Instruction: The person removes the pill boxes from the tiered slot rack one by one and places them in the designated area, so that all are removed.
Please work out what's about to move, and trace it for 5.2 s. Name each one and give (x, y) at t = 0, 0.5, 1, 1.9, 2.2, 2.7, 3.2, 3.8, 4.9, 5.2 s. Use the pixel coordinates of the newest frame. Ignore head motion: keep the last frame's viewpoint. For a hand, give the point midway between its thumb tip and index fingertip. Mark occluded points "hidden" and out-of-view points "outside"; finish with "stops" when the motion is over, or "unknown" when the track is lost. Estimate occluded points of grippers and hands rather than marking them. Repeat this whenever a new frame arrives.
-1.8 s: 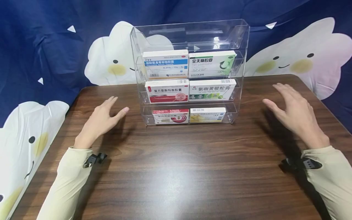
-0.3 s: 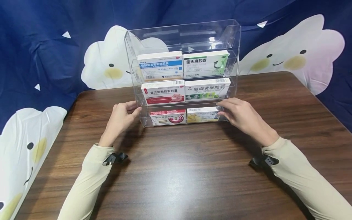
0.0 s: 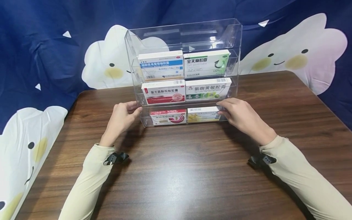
yellow and white pill box: (204, 115) (204, 114) (207, 110) (207, 123) (207, 131) (205, 130) stops
right hand: (222, 109) (222, 112) (223, 104) (225, 118) (225, 124) (224, 123) (223, 126) (213, 133) (192, 112) (189, 112)

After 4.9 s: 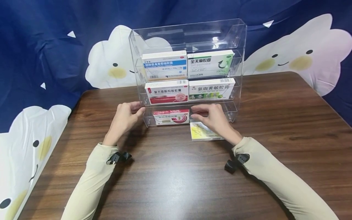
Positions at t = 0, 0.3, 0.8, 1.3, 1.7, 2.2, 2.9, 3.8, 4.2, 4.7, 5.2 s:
white pill box with pink ring: (171, 117) (171, 118) (171, 117) (172, 115) (173, 113) (173, 112) (171, 120) (172, 133) (171, 136) stops
right hand: (195, 112) (192, 112) (190, 112) (191, 110) (192, 109) (194, 108) (191, 116) (190, 125) (189, 126) (177, 141) (179, 144)

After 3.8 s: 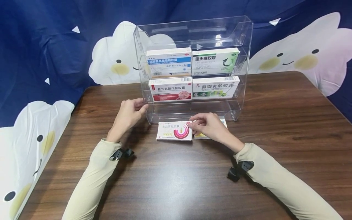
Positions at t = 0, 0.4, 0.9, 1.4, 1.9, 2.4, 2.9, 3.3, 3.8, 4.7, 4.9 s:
right hand: (193, 123) (192, 125) (180, 139) (182, 142) (182, 139) (182, 137) (185, 136) (186, 137) (204, 105) (233, 80) (236, 81)

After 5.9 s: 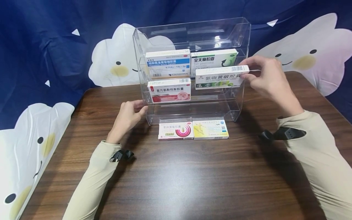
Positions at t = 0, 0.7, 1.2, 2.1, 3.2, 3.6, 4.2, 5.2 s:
white pill box with green picture strip: (221, 77) (220, 97) (220, 123) (220, 149) stops
right hand: (245, 73) (246, 92) (244, 116) (240, 141) (240, 140) (240, 139) (239, 134) (213, 98)

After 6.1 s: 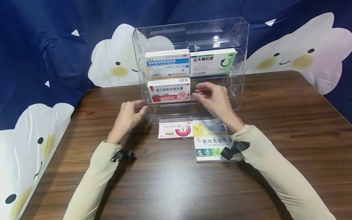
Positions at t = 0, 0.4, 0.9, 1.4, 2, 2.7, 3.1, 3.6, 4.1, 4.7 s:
red and white pill box: (169, 90) (170, 90) (170, 90) (170, 90) (175, 82) (185, 94) (183, 107) (180, 124) (176, 141) (175, 149)
right hand: (199, 91) (196, 88) (192, 87) (193, 87) (200, 81) (210, 92) (209, 104) (205, 121) (200, 135) (197, 138)

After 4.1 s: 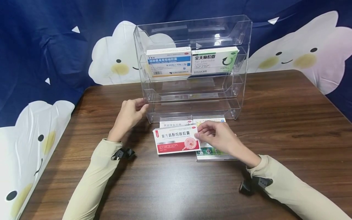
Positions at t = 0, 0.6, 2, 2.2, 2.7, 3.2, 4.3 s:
red and white pill box: (177, 140) (176, 148) stops
right hand: (201, 134) (198, 137) (177, 155) (178, 155) (179, 154) (179, 154) (174, 142)

